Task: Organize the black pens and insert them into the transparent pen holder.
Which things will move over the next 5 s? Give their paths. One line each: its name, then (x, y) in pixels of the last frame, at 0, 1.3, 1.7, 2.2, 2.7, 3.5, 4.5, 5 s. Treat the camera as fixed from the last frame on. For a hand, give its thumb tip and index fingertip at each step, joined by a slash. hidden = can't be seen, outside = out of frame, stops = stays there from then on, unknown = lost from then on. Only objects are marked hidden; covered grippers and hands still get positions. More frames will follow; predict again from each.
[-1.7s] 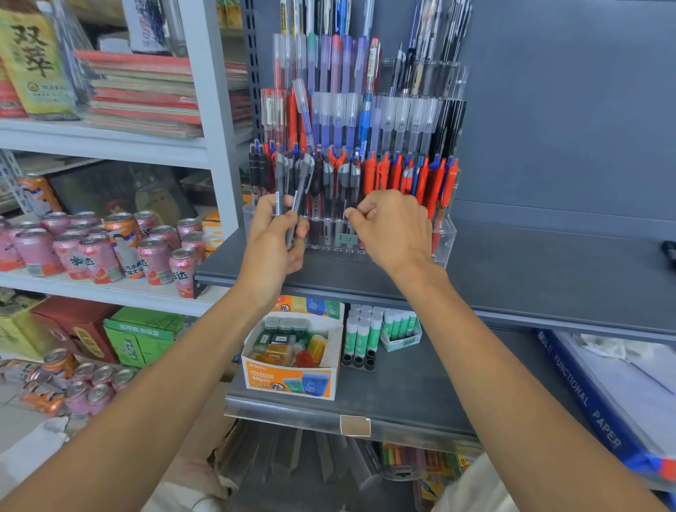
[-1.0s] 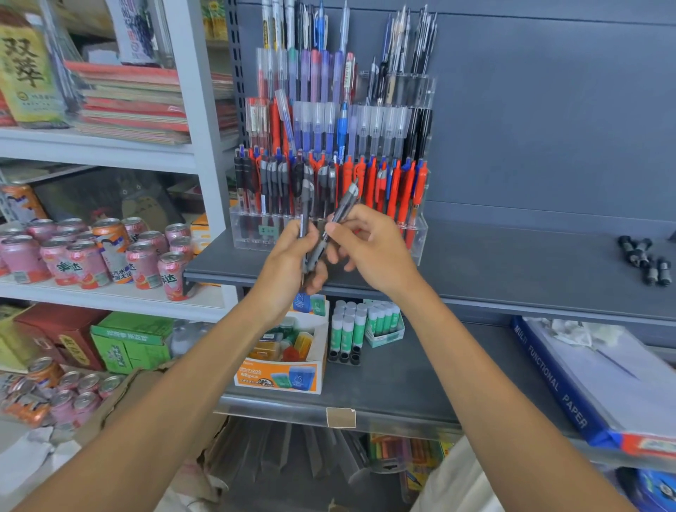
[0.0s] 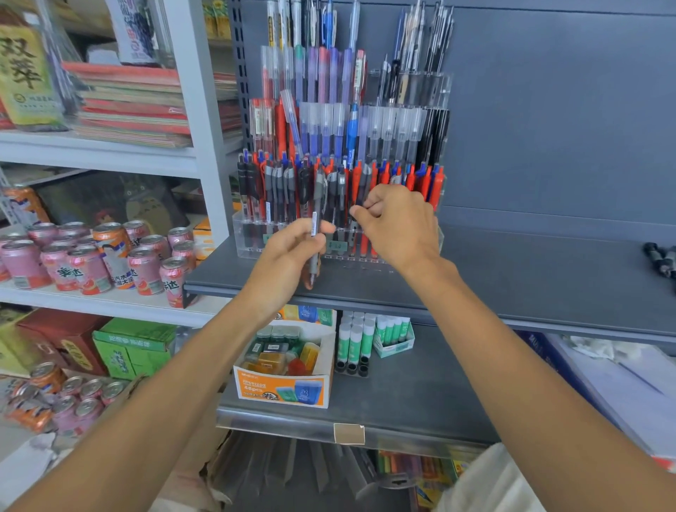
gray-black retractable pen: (316, 229) (358, 242) (400, 181) (368, 202) hidden hidden hidden hidden
left hand: (319, 235)/(337, 230) (361, 259)/(371, 261) (344, 269)/(357, 237) (343, 272)/(354, 245) (426, 276)/(446, 259) (674, 302)/outside outside/(658, 255) (671, 262)/(645, 262)
right hand: (353, 202)/(360, 208) (354, 243)/(359, 248) (397, 176)/(406, 181) (364, 213)/(370, 215) (471, 226)/(459, 231) outside outside outside

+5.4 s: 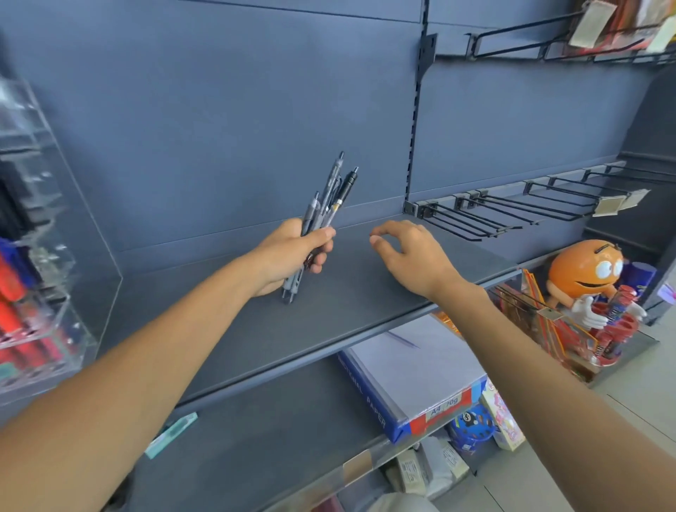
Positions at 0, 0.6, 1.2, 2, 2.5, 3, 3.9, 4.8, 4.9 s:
black retractable pen: (336, 209) (160, 247) outside outside outside outside outside outside outside
black retractable pen: hidden (155, 249) outside outside outside outside outside outside outside
gray-black retractable pen: (326, 196) (138, 234) outside outside outside outside outside outside outside
gray-black retractable pen: (300, 248) (127, 308) outside outside outside outside outside outside outside
left hand: (333, 231)/(332, 237) (174, 275)/(191, 270) outside outside outside outside outside outside outside
right hand: (375, 238)/(370, 236) (223, 263)/(217, 261) outside outside outside outside outside outside outside

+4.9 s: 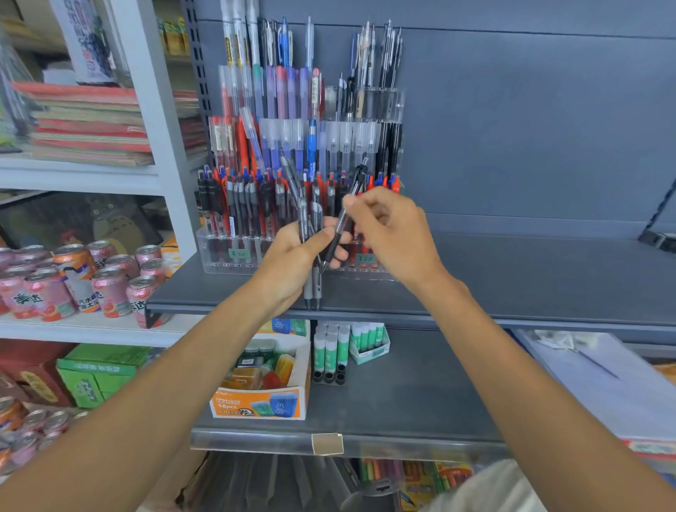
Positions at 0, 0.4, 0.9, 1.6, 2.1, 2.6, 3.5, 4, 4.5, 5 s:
black retractable pen: (344, 214) (376, 194) (379, 189) (360, 206) stops
gray-black retractable pen: (318, 253) (318, 262) (321, 253) (321, 253) (320, 251) (321, 252) (367, 246) (375, 233) (402, 184) (373, 207)
gray-black retractable pen: (297, 198) (304, 206) (310, 200) (309, 200) (307, 196) (311, 197) (352, 210) (355, 210) (321, 210) (326, 202)
gray-black retractable pen: (306, 251) (306, 257) (308, 249) (308, 250) (305, 247) (306, 249) (342, 263) (340, 260) (314, 260) (315, 251)
left hand: (331, 227)/(344, 224) (330, 228)/(343, 238) (332, 220)/(341, 234) (323, 236)/(337, 232) (322, 238)/(336, 230) (328, 240)/(338, 236) (376, 247)/(388, 253) (367, 242)/(382, 254) (337, 234)/(349, 245) (333, 243)/(330, 244)
right hand: (346, 196)/(352, 221) (373, 186)/(375, 203) (377, 187)/(383, 203) (355, 218)/(362, 232) (357, 215)/(371, 237) (360, 212)/(364, 228) (369, 207)/(373, 231) (374, 213)/(377, 239) (397, 182)/(399, 196) (362, 215)/(375, 230)

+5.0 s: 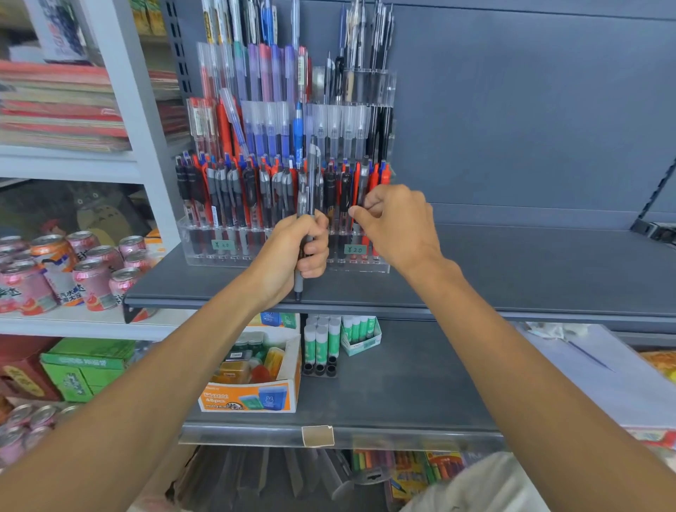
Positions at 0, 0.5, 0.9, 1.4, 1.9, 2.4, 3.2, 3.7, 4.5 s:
gray-black retractable pen: (313, 190) (312, 190) (320, 189) (361, 205) (404, 172) (382, 184) (372, 200) stops
gray-black retractable pen: (301, 243) (302, 242) (306, 242) (337, 257) (322, 251) (330, 241) (320, 231) (362, 233) (390, 198)
left hand: (320, 234)/(317, 235) (323, 233)/(318, 233) (325, 234)/(322, 236) (362, 246)/(364, 254) (346, 240)/(330, 250) (337, 233)/(337, 232) (324, 225)/(346, 231) (367, 237)/(381, 246) (374, 243)/(384, 255)
right hand: (352, 204)/(365, 220) (357, 198)/(367, 214) (357, 197)/(370, 218) (363, 205)/(367, 212) (406, 167)/(414, 171) (381, 184)/(388, 188) (370, 216)/(373, 219) (366, 219)/(364, 229) (381, 200)/(390, 214)

